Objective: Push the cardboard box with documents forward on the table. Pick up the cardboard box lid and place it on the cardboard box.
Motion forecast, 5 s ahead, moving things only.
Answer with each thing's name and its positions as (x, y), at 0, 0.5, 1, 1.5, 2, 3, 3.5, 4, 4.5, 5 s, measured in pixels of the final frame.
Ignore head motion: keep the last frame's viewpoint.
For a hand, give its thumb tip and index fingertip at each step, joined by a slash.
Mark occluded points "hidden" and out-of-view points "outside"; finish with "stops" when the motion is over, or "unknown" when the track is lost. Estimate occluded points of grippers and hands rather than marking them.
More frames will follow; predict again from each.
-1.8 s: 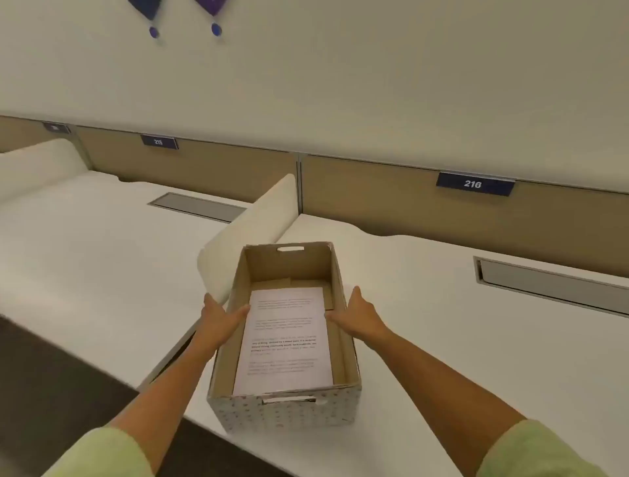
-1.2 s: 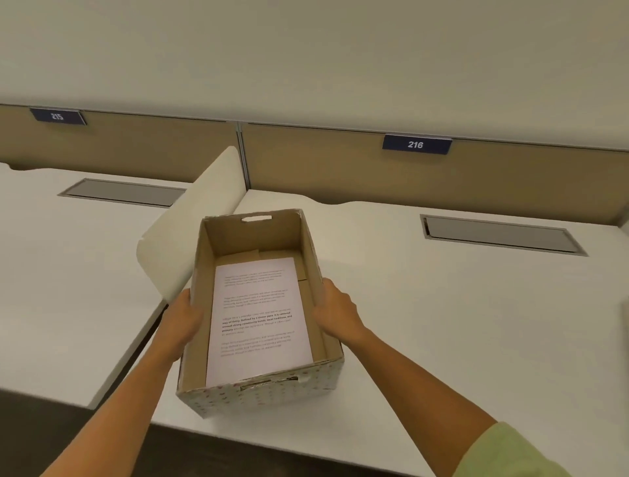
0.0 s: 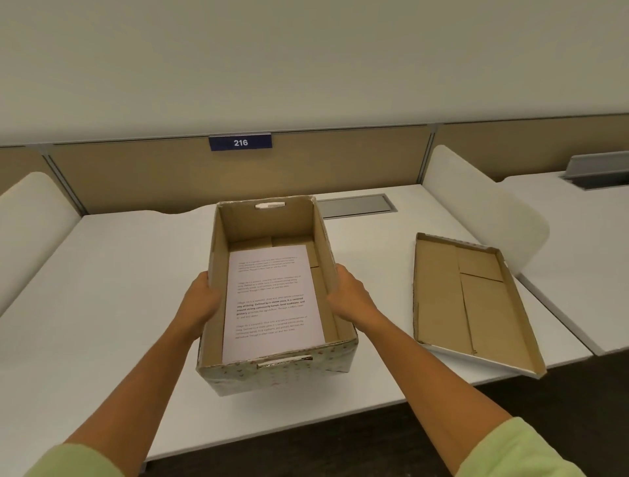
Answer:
cardboard box with documents: (275, 298) (290, 303) (285, 303) stops
heart-patterned cardboard box lid: (470, 305) (470, 305) (470, 305) (470, 305) (468, 303) (484, 281) (484, 282) (506, 292) (489, 330) (402, 320)
left hand: (236, 274)/(232, 276) (256, 282)/(249, 280) (257, 281)/(229, 263) (348, 276)/(329, 242) (445, 293)/(413, 269) (451, 345)/(424, 328) (454, 320)/(422, 307) (430, 297)/(410, 287) (464, 353)/(405, 327) (336, 334)/(333, 322)
right hand: (326, 295)/(333, 266) (333, 295)/(343, 272) (337, 274)/(352, 266) (392, 290)/(406, 274) (420, 290)/(426, 290) (462, 268)/(459, 265) (556, 268)/(548, 274) outside (601, 345)/(580, 302) (475, 325)/(462, 281)

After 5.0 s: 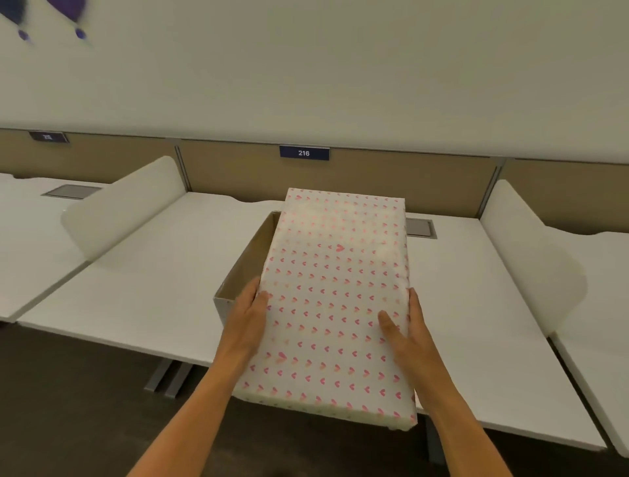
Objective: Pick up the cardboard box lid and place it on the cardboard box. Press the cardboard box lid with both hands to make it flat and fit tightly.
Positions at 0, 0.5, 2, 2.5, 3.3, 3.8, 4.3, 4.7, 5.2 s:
cardboard box with documents: (248, 275) (248, 275) (248, 275) (248, 275) (248, 275) (248, 275) (248, 275) (248, 275) (283, 264)
heart-patterned cardboard box lid: (334, 300) (286, 246) (285, 257) (285, 259) stops
left hand: (268, 286)/(272, 279) (242, 239)/(238, 231) (261, 245)/(246, 231) (278, 247)/(271, 231) (278, 251)/(271, 235) (275, 250)/(270, 237) (263, 241)/(242, 237) (255, 235)/(245, 254) (251, 240)/(252, 260)
right hand: (375, 311)/(401, 284) (312, 248)/(340, 237) (305, 254)/(336, 239) (290, 248)/(318, 237) (290, 252)/(318, 240) (291, 252)/(318, 240) (288, 251)/(317, 230) (309, 253)/(342, 249) (316, 264)/(324, 269)

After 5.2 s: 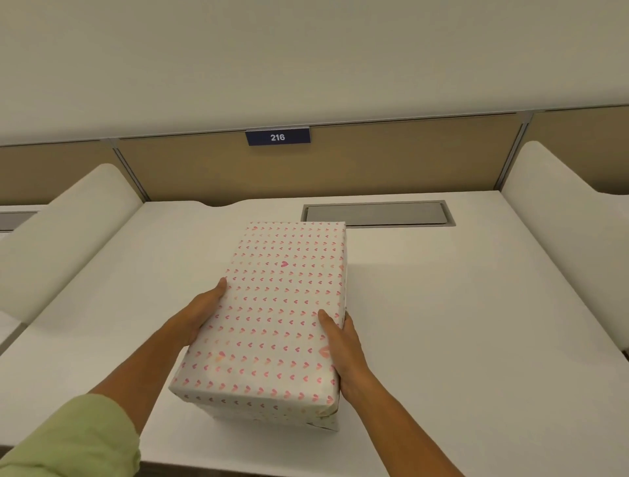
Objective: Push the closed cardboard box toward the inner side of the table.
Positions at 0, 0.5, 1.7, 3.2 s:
cardboard box with documents: (267, 413) (227, 387) (91, 268) (109, 267)
heart-patterned cardboard box lid: (275, 311) (245, 292) (116, 203) (129, 215)
left hand: (224, 280)/(230, 303) (195, 262)/(203, 285) (75, 183)/(82, 200) (110, 204)/(96, 203)
right hand: (317, 312)/(328, 309) (280, 292)/(292, 290) (138, 201)/(159, 203) (145, 211)/(169, 218)

